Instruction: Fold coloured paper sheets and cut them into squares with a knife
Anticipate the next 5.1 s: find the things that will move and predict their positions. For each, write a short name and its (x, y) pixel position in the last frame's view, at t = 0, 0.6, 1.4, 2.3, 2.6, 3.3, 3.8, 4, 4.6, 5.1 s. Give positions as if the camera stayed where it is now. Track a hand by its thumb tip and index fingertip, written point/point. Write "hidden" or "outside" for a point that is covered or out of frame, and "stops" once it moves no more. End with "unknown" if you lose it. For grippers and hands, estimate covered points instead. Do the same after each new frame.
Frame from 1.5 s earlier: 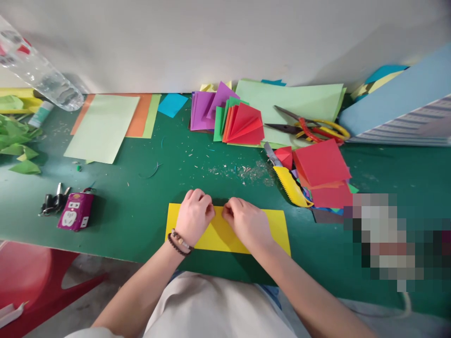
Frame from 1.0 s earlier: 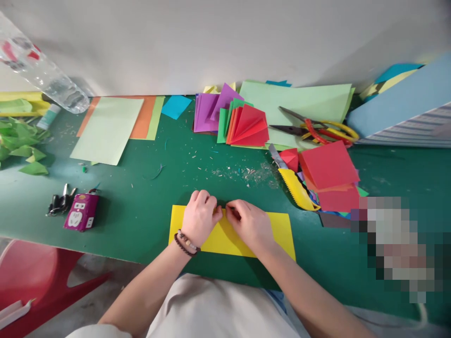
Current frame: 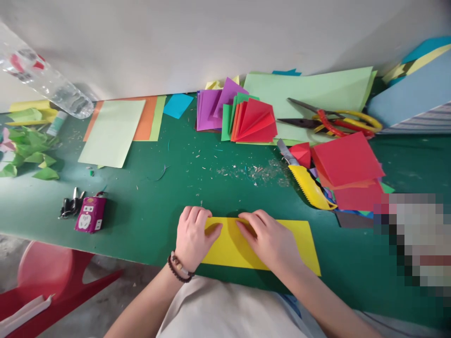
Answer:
left hand: (215, 221)/(211, 219) (225, 218)/(229, 226) (216, 214)/(220, 223) (206, 215)/(209, 223) (199, 214)/(200, 223) (181, 214)/(183, 221) (223, 215)/(224, 221) (222, 213)/(222, 220) (220, 212)/(220, 220) (207, 212)/(207, 221)
right hand: (239, 221)/(240, 217) (246, 225)/(246, 223) (247, 224)/(247, 223) (247, 223)/(248, 224) (248, 223)/(248, 224) (247, 224)/(248, 224) (233, 218)/(235, 224) (235, 217)/(237, 225) (249, 216)/(245, 207) (266, 217)/(258, 206)

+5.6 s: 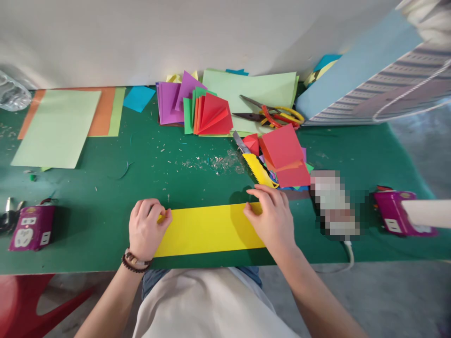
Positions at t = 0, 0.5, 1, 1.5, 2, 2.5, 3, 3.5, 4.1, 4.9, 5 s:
folded yellow paper sheet: (207, 230) (209, 229) (209, 228) (215, 236) (210, 237) (213, 236) (212, 235) (209, 235) (209, 236) stops
left hand: (166, 209)/(164, 218) (166, 208)/(164, 217) (166, 207)/(164, 216) (169, 218)/(169, 216) (166, 215)/(169, 217) (196, 212)/(200, 218) (190, 211)/(191, 221) (180, 211)/(181, 221) (157, 213)/(157, 222) (168, 240)/(171, 241) (176, 249)/(184, 244)
right hand: (251, 202)/(247, 192) (258, 201)/(258, 196) (257, 199)/(259, 198) (253, 211)/(254, 208) (231, 212)/(230, 215) (208, 213)/(208, 217) (222, 210)/(220, 216) (234, 210)/(230, 214) (260, 209)/(257, 213) (265, 209)/(263, 213) (260, 210)/(258, 214)

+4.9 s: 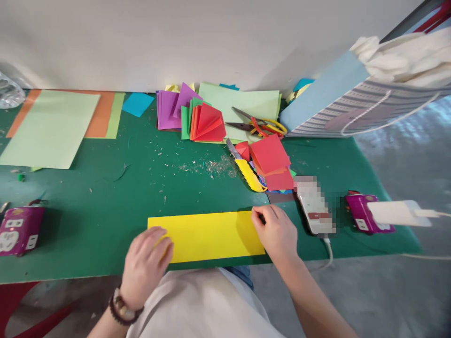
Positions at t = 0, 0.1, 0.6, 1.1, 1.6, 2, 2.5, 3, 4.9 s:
folded yellow paper sheet: (208, 237) (208, 237) (205, 241) (202, 245) (202, 246) (198, 246) (207, 246) (202, 221) (208, 233)
left hand: (164, 241)/(168, 242) (173, 250)/(180, 245) (175, 259)/(180, 249) (175, 262)/(177, 252) (176, 264)/(177, 253) (158, 245)/(162, 239) (151, 234)/(149, 234) (128, 243)/(117, 257) (100, 242)/(84, 224)
right hand: (256, 211)/(254, 214) (252, 211)/(250, 215) (205, 215)/(204, 222) (166, 220)/(167, 227) (149, 221)/(152, 227) (220, 217)/(222, 205) (237, 226)/(242, 221) (259, 222)/(265, 230) unknown

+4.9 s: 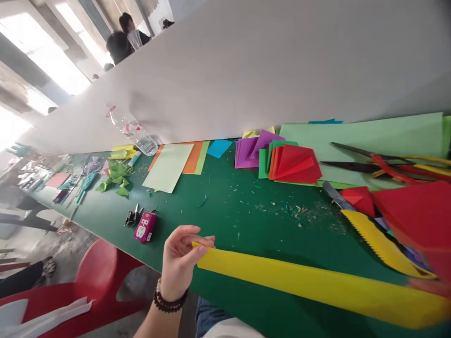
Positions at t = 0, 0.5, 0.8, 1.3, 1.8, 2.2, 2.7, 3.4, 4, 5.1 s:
folded yellow paper sheet: (300, 280) (269, 261) (274, 257) (271, 255) (261, 259) (267, 262) (269, 264) (263, 258) (263, 258) (268, 247)
yellow utility knife: (368, 233) (368, 233) (368, 233) (368, 233) (380, 225) outside outside outside outside outside
left hand: (205, 246)/(198, 231) (197, 231)/(189, 225) (195, 228)/(188, 225) (255, 267)/(263, 251) (287, 294)/(308, 273) (276, 283)/(315, 286) (309, 314)/(319, 285) outside/(351, 296) (349, 337)/(350, 298) outside/(360, 315)

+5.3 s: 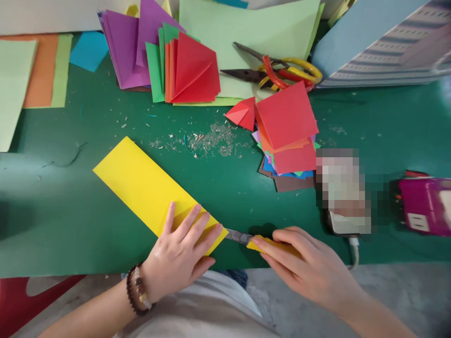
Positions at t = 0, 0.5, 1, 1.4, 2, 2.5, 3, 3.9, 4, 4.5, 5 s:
folded yellow paper sheet: (159, 199) (159, 199) (159, 198) (158, 198) (159, 199) (163, 214) stops
yellow utility knife: (259, 244) (255, 239) (249, 236) (247, 234) (247, 233) (250, 233) (245, 229) (245, 225) stops
right hand: (268, 247)/(253, 240) (264, 243)/(250, 235) (260, 240)/(246, 232) (258, 238)/(245, 230) (257, 236)/(245, 229) (264, 238)/(249, 230) (259, 233)/(245, 227) (256, 226)/(242, 221) stops

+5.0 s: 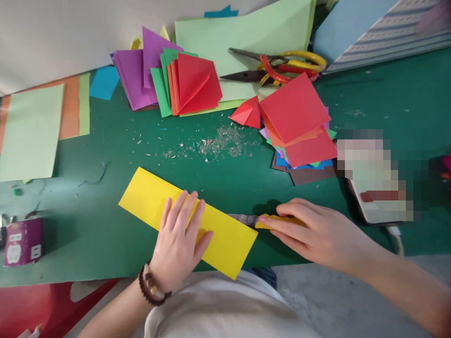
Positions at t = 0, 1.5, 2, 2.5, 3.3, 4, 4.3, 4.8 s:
folded yellow paper sheet: (185, 220) (186, 220) (189, 223) (191, 225) (191, 226) (192, 229) (199, 236) (200, 236)
yellow utility knife: (265, 222) (244, 216) (256, 214) (245, 216) (242, 214) (243, 212) (251, 216) (241, 213)
left hand: (208, 227)/(206, 201) (212, 241)/(213, 215) (212, 246)/(212, 217) (208, 240)/(206, 211) (207, 241)/(203, 210) (211, 248)/(207, 217) (206, 245)/(204, 216) (206, 246)/(205, 216)
right hand: (278, 223)/(263, 218) (252, 217)/(241, 212) (267, 216)/(252, 212) (253, 218)/(240, 212) (251, 214)/(238, 211) (256, 213)/(242, 209) (263, 217)/(248, 214) (252, 214)/(238, 211)

